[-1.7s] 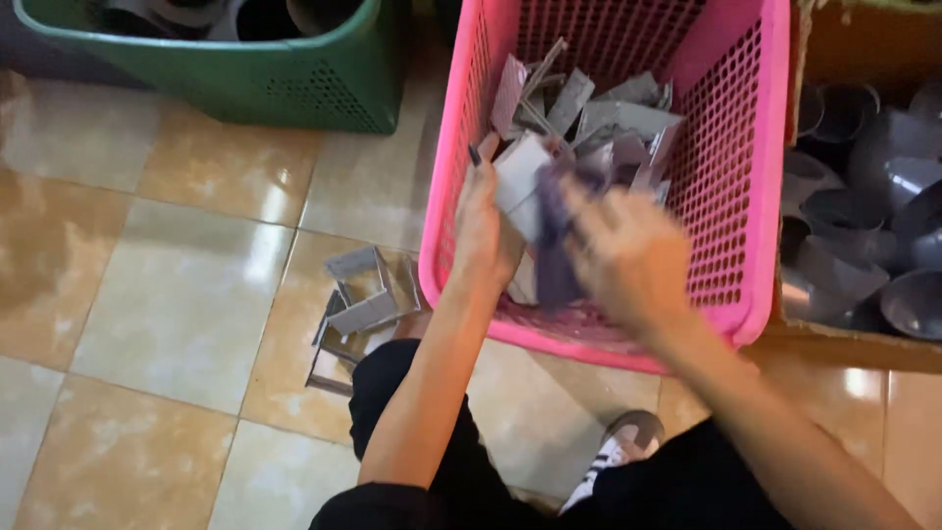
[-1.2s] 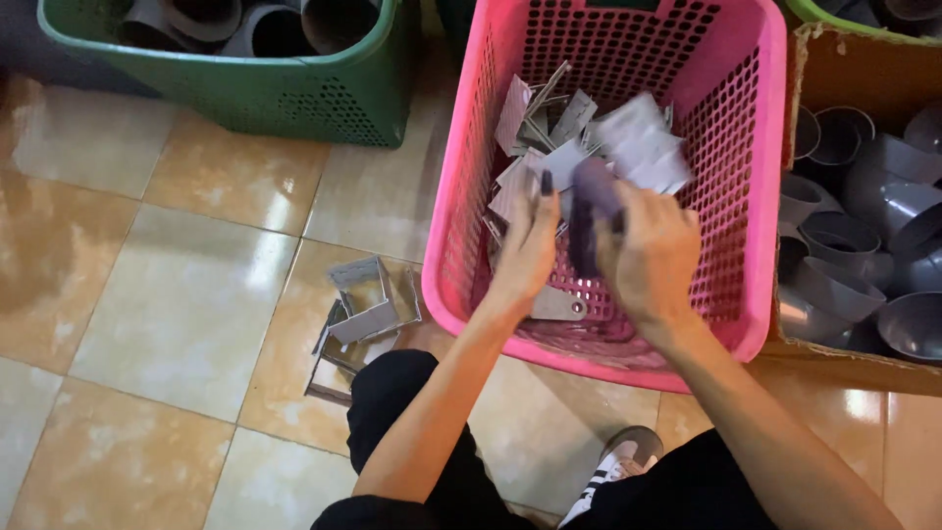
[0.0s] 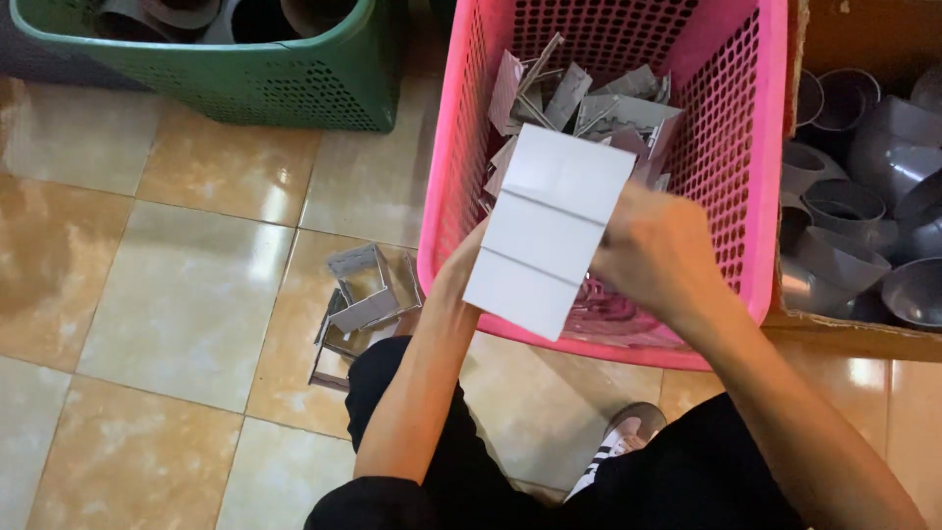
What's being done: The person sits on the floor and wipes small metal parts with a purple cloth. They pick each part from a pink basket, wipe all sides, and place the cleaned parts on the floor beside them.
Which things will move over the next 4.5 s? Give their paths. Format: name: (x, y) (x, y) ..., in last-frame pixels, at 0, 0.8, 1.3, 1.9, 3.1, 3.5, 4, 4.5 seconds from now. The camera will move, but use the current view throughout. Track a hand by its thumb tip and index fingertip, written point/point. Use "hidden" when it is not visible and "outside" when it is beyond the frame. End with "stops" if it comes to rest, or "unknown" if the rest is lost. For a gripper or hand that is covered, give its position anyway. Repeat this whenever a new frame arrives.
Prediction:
purple cloth: hidden (628, 161) (558, 252) (594, 243) (667, 173) (580, 170) (555, 182) (594, 189)
gray U-shaped metal bracket stack: (548, 228) (537, 225) (502, 223) (513, 203) (587, 151) (597, 160) (607, 161) (551, 144)
left hand: (506, 171)/(549, 175) (527, 198)/(556, 206) (545, 191)/(569, 201) (537, 180)/(545, 204) (514, 179)/(572, 187) (507, 185)/(562, 212) (510, 185)/(566, 215) (470, 168)/(529, 187)
right hand: (572, 235)/(596, 218) (656, 191)/(612, 183) (584, 301)/(555, 255) (578, 281)/(594, 250) (665, 192)/(693, 136) (579, 206)/(582, 175) (569, 222)/(555, 179) (587, 214)/(576, 213)

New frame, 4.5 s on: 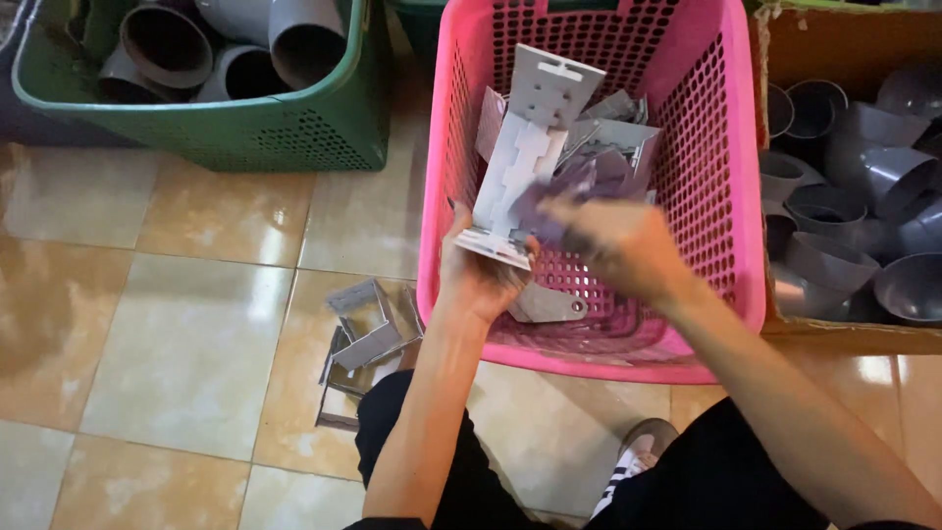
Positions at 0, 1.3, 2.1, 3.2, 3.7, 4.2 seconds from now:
purple cloth: (567, 199) (578, 192) (576, 195) (614, 296) (561, 232) (542, 202)
gray U-shaped metal bracket stack: (524, 159) (513, 142) (516, 144) (538, 224) (562, 190) (528, 190)
left hand: (448, 186)/(506, 201) (537, 180)/(509, 147) (515, 207)/(494, 182) (490, 172)/(557, 186) (527, 176)/(556, 197) (515, 172)/(534, 190)
right hand: (562, 223)/(551, 223) (572, 179)/(594, 183) (574, 195)/(588, 168) (599, 289)/(577, 274) (570, 225)/(561, 172) (552, 185)/(555, 156)

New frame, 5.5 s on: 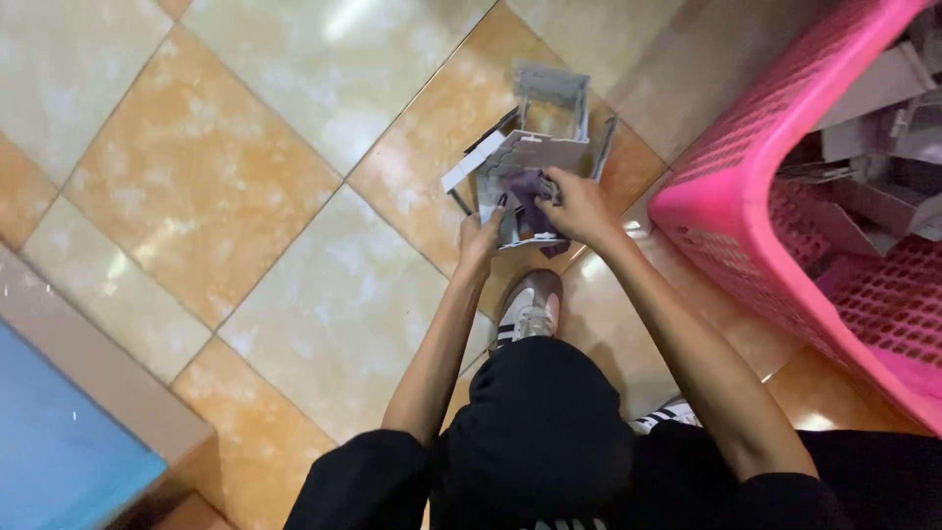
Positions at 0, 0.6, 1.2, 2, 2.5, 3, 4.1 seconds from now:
purple cloth: (536, 206) (687, 173) (839, 310) outside outside outside outside
gray U-shaped metal bracket stack: (503, 174) (543, 201) stops
gray U-shaped metal bracket stack: (931, 108) (931, 108) (931, 108) (822, 103) outside outside (909, 239)
left hand: (499, 207)/(495, 218) (661, 194)/(671, 156) (821, 272)/(826, 245) (791, 143)/(824, 55) outside outside (933, 154)/outside
right hand: (540, 207)/(542, 184) (680, 195)/(691, 153) (900, 315)/(907, 285) outside outside outside outside

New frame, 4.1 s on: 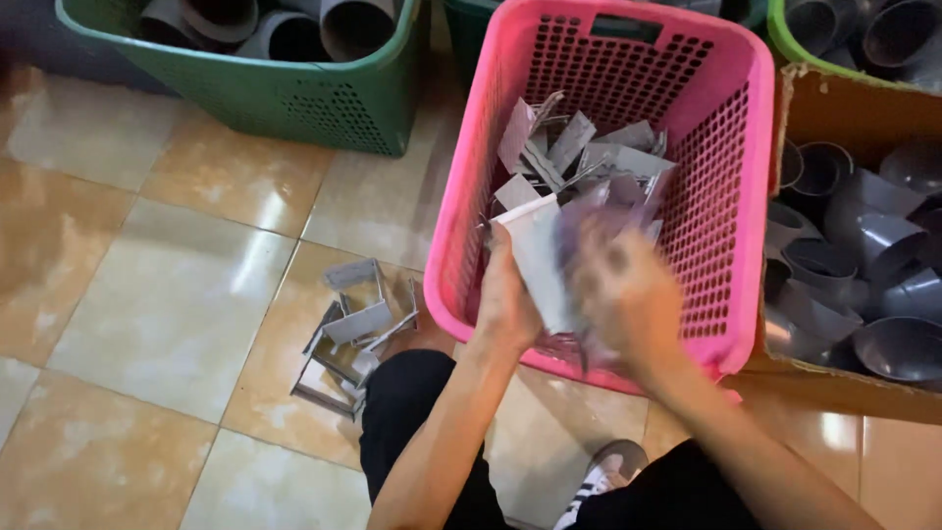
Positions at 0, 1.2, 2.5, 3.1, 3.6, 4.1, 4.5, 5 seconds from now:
purple cloth: (596, 243) (619, 215) (569, 277) (580, 259) (594, 241) (525, 317) (594, 270) (588, 278)
gray U-shaped metal bracket stack: (542, 258) (534, 242) (547, 224) (513, 245) (533, 240) (563, 233) (528, 238) (588, 223)
left hand: (495, 213)/(549, 218) (472, 194)/(511, 181) (566, 280)/(578, 264) (483, 218)/(494, 209) (509, 223)/(546, 257) (540, 225)/(593, 221) (444, 185)/(510, 184) (534, 216)/(474, 205)
right hand: (582, 271)/(580, 238) (586, 260)/(576, 245) (580, 285)/(579, 225) (520, 335)/(529, 261) (554, 294)/(546, 229) (518, 329)/(514, 272) (586, 271)/(609, 207) (581, 304)/(586, 261)

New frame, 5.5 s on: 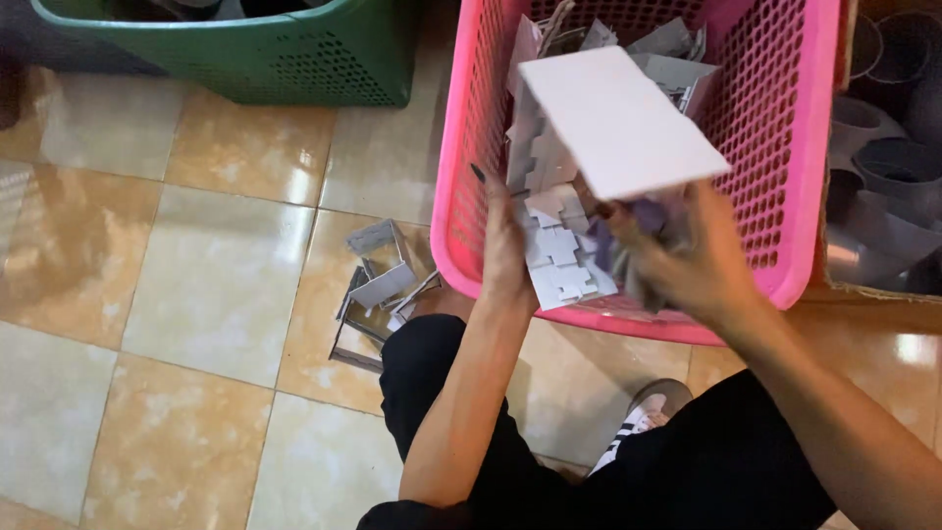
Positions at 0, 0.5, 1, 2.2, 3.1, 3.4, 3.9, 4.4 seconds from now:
purple cloth: (636, 243) (530, 264) (558, 215) (555, 157) (554, 226) (601, 181) (603, 200) (595, 148)
gray U-shaped metal bracket stack: (574, 174) (563, 163) (568, 178) (587, 208) (580, 205) (568, 228) (560, 180) (564, 192)
left hand: (486, 178)/(541, 168) (471, 191)/(530, 186) (516, 226)/(519, 212) (522, 214)/(577, 214) (538, 220)/(572, 225) (506, 215)/(577, 225) (550, 208)/(498, 202) (553, 217)/(511, 211)
right hand: (614, 206)/(634, 182) (555, 288)/(534, 269) (575, 254)/(554, 244) (579, 209)/(577, 180) (598, 239)/(589, 215) (576, 206)/(596, 212) (569, 211)/(612, 208) (608, 190)/(604, 153)

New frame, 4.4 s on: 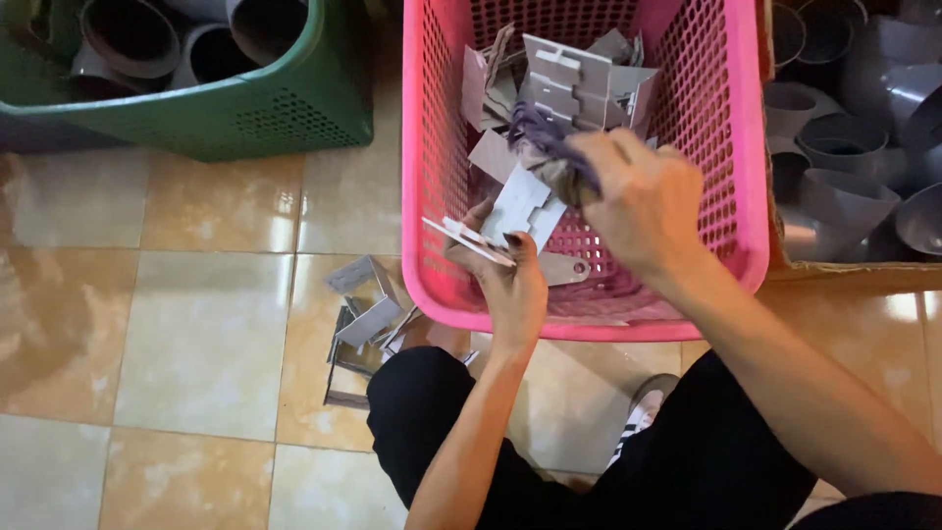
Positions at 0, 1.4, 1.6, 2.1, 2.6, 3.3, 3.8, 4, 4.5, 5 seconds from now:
purple cloth: (552, 150) (596, 167) (581, 164) (568, 147) (534, 158) (540, 195) (592, 151) (568, 186) (604, 162) (639, 287)
gray U-shaped metal bracket stack: (527, 194) (530, 190) (511, 194) (489, 197) (475, 200) (495, 198) (501, 181) (466, 159) (520, 218) (523, 228)
left hand: (519, 219)/(479, 217) (540, 241)/(428, 198) (526, 234)/(456, 209) (517, 214)/(446, 214) (501, 214)/(441, 211) (510, 224)/(454, 210) (534, 231)/(422, 220) (496, 225)/(429, 212) (470, 215)/(477, 195) (491, 201)/(516, 209)
right hand: (569, 189)/(560, 154) (605, 170)/(596, 142) (609, 159)/(637, 110) (562, 190)/(567, 130) (545, 196)/(540, 164) (556, 208)/(559, 183) (589, 163)/(612, 152) (570, 190)/(596, 177) (617, 175)/(625, 95) (603, 298)/(587, 288)

